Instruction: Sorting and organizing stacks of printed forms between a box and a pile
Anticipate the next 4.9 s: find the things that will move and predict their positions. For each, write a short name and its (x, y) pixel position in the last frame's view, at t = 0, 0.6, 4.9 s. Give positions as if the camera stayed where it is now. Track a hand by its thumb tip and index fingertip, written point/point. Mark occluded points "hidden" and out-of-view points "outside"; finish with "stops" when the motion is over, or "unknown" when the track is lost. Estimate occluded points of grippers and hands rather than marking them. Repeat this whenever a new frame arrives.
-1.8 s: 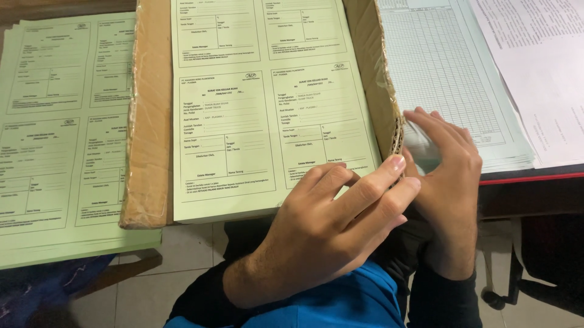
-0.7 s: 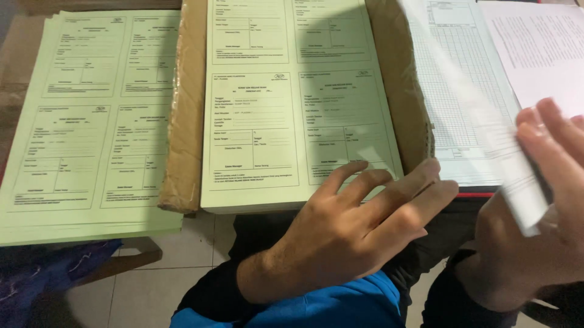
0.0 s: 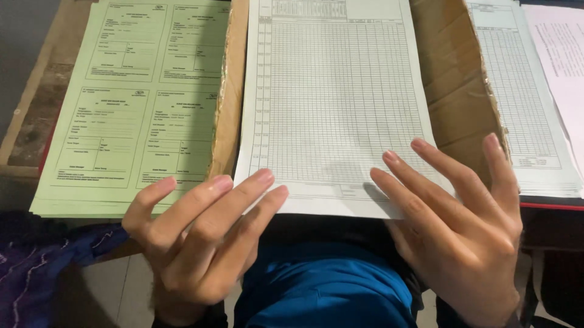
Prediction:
left hand: (285, 185)/(280, 200) (297, 191)/(278, 186) (345, 201)/(331, 185)
right hand: (385, 190)/(378, 178) (386, 191)/(424, 160) unknown

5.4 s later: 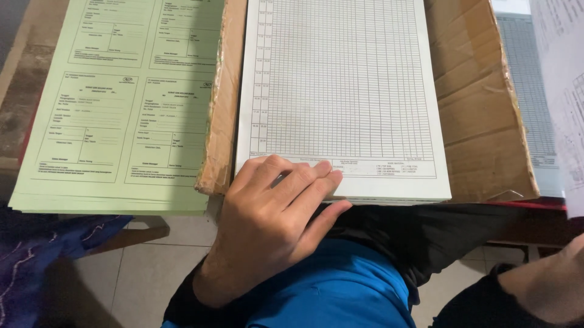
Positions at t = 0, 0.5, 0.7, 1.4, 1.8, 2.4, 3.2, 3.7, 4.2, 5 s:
white text form sheet: hidden (473, 98) (438, 107) (337, 85) (340, 75) (338, 73) (348, 76) stops
left hand: (349, 196)/(336, 177) (349, 197)/(334, 169) (349, 223)/(354, 218) (238, 210)/(245, 206) (338, 229)/(343, 188) (339, 204)/(331, 187) (341, 204)/(340, 184) (340, 199)/(335, 182) (341, 204)/(338, 183) (358, 210)/(338, 185)

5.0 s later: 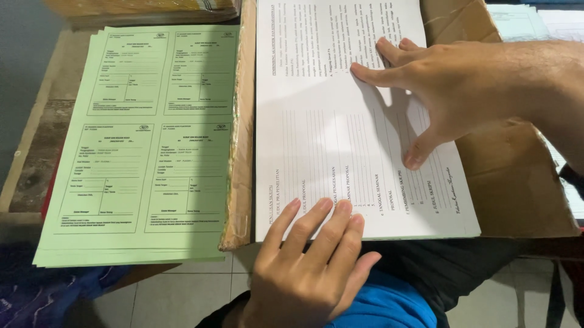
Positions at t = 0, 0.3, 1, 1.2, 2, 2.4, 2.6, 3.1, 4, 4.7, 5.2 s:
cardboard box of forms: (379, 109) (379, 109) (379, 109) (379, 109) (379, 109) (366, 108) (370, 105) (365, 102) (364, 104) (372, 103) (373, 109)
green four-panel form sheet: (155, 132) (155, 132) (155, 132) (155, 132) (155, 132) (155, 132) (155, 132) (155, 132) (155, 132) (157, 141) (150, 149)
left hand: (381, 248)/(357, 221) (423, 261)/(435, 209) (421, 240)/(452, 216) (428, 239)/(459, 218) (438, 242)/(456, 221) (432, 291)/(429, 277) (285, 254)/(194, 222) (322, 237)/(275, 189) (314, 282)/(304, 255) (190, 271)/(184, 219) (160, 263)/(168, 239)
right hand: (417, 174)/(357, 64) (415, 172)/(354, 67) (327, 179)/(284, 93) (324, 181)/(279, 97) (496, 132)/(451, 37) (551, 267)/(542, 148) (516, 277)/(546, 162) (428, 257)/(493, 182) (431, 222)/(452, 201) (443, 202)/(462, 201) (438, 201)/(457, 204)

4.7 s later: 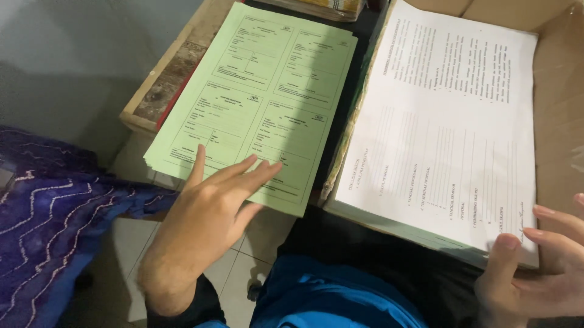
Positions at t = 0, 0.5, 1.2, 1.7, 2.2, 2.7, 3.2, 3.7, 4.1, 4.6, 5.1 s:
cardboard box of forms: (465, 128) (464, 133) (465, 130) (465, 121) (478, 120) (478, 120) (478, 120) (462, 115) (467, 118) (478, 117) (468, 120)
green four-panel form sheet: (265, 100) (260, 104) (330, 133) (331, 168) (355, 165) (436, 147) (445, 117) (440, 114) stops
left hand: (256, 214)/(275, 166) (240, 196)/(255, 178) (393, 223)/(396, 225) (328, 274)/(342, 253) outside/(476, 326) outside/(511, 317) (488, 252)/(486, 234) (399, 240)/(375, 154) (397, 221)/(385, 169) (380, 213)/(362, 168) (373, 218)/(355, 168)
right hand: (515, 230)/(534, 237) (509, 229)/(528, 238) (503, 240)/(560, 237) (502, 239)/(561, 239) (482, 252)/(528, 225) (582, 248)/(542, 239) (508, 271)/(553, 254) (474, 250)/(571, 230) outside (515, 246)/(544, 222) (561, 234)/outside

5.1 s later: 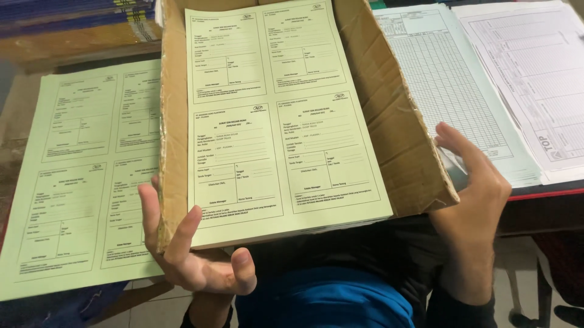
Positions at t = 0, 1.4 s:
cardboard box of forms: (287, 109) (270, 108)
pale grid form sheet: (443, 96) (265, 133)
left hand: (236, 252)/(195, 211) (217, 285)/(135, 247)
right hand: (426, 166)/(440, 129) (263, 257)/(231, 225)

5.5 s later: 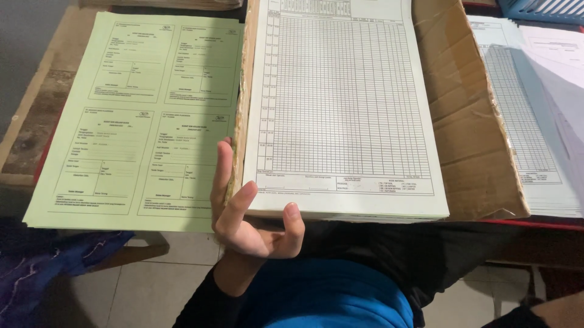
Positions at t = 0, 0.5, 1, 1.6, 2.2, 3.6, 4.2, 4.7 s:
cardboard box of forms: (360, 96) (358, 96) (361, 92) (353, 86) (356, 81) (330, 102) stops
white TOP logo form sheet: hidden hidden (536, 126) (345, 122) (327, 72) (322, 83) (325, 84) (340, 90)
green four-panel form sheet: (155, 111) (155, 111) (155, 111) (155, 111) (155, 111) (145, 120) (152, 135) (194, 135)
left hand: (285, 205)/(253, 185) (283, 205)/(249, 187) (281, 212)/(247, 194) (265, 252)/(209, 214) (279, 240)/(223, 207) (190, 211)/(140, 167) (143, 243)/(127, 203) (126, 232)/(120, 239)

